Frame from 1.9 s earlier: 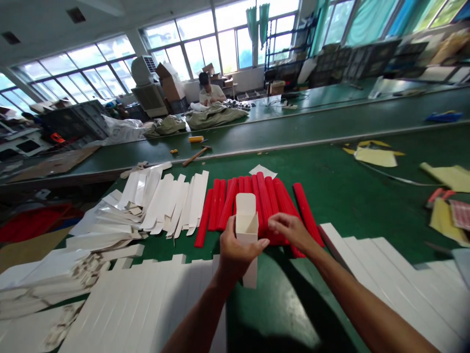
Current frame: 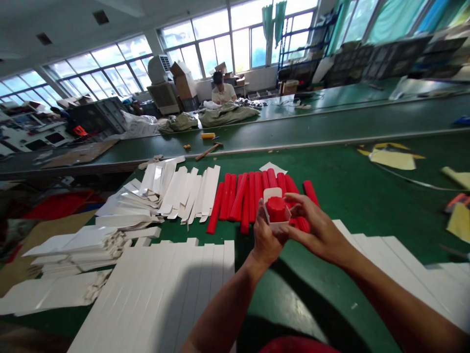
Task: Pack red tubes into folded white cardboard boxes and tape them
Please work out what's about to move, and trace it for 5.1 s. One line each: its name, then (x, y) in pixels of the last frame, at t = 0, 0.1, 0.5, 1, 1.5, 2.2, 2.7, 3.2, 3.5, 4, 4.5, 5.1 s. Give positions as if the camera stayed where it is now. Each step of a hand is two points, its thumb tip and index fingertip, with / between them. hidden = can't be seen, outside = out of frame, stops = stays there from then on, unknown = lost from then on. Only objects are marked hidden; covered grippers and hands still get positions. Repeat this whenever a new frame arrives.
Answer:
long white cardboard box: (276, 220) (276, 219) (283, 222) (281, 226) (282, 230) (279, 234) (291, 229) (317, 230) (315, 234) (303, 240) (299, 241) (298, 241)
bundle of red tubes: (276, 209) (277, 213) (291, 213) hidden hidden hidden hidden hidden hidden hidden hidden hidden
white and yellow tape dispenser: hidden hidden hidden hidden hidden hidden outside outside (440, 264) (399, 262) (393, 263) (389, 259)
left hand: (295, 226)/(265, 200) (297, 228)/(262, 201) (281, 220)/(284, 208) (278, 216)/(278, 204) (283, 214)/(288, 203) (281, 223)/(286, 208) (286, 222)/(298, 210) (300, 226)/(326, 215) (301, 228)/(323, 216) (296, 234)/(308, 221) stops
right hand: (284, 223)/(282, 202) (293, 215)/(286, 197) (291, 207)/(280, 205) (297, 207)/(281, 200) (272, 224)/(276, 200) (269, 226)/(270, 200) (285, 233)/(285, 203) outside (425, 273)/(442, 278) (399, 270)/(407, 273) (404, 261)/(400, 265) (395, 278)/(410, 290)

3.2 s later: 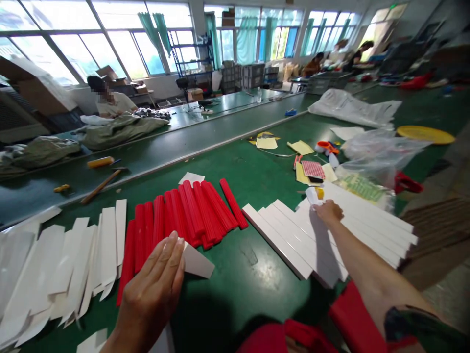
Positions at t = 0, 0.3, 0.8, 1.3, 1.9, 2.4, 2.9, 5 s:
long white cardboard box: (192, 260) (193, 265) (182, 283) (178, 287) (175, 290) (171, 270) (160, 277) (217, 290)
white and yellow tape dispenser: (316, 198) (291, 214) (273, 228) stops
left hand: (180, 262)/(191, 243) (182, 264)/(190, 244) (177, 275)/(181, 256) (174, 279)/(181, 260) (173, 278)/(179, 259) (173, 279)/(174, 257) (170, 278)/(138, 260) outside
right hand: (313, 204)/(325, 202) (291, 221)/(298, 218) (279, 230)/(284, 227) (280, 220)/(280, 224) (278, 237)/(286, 241) (230, 256)/(237, 255) (155, 277)/(179, 268) (152, 344)/(134, 272)

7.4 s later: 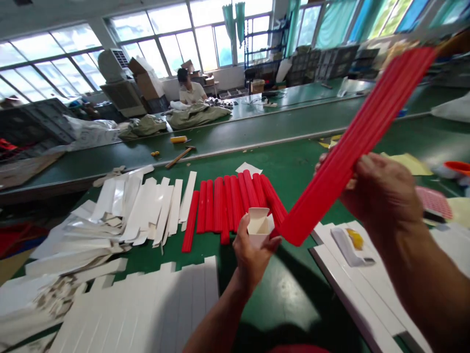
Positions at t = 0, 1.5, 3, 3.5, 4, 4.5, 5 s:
long white cardboard box: (259, 231) (258, 247) (268, 269) (260, 249) (257, 250) (259, 257) (274, 256)
bundle of red tubes: (356, 147) (257, 215) (269, 266) hidden hidden hidden hidden
left hand: (279, 237)/(247, 217) (285, 253)/(243, 231) (257, 251)/(254, 226) (251, 249)/(254, 227) (256, 243)/(258, 222) (267, 251)/(264, 226) (265, 246)/(274, 229)
right hand: (360, 159)/(342, 155) (279, 236)/(262, 213) (287, 246)/(263, 238) (275, 230)/(262, 230) (248, 251)/(254, 224) (250, 253)/(250, 236) (300, 235)/(298, 216)

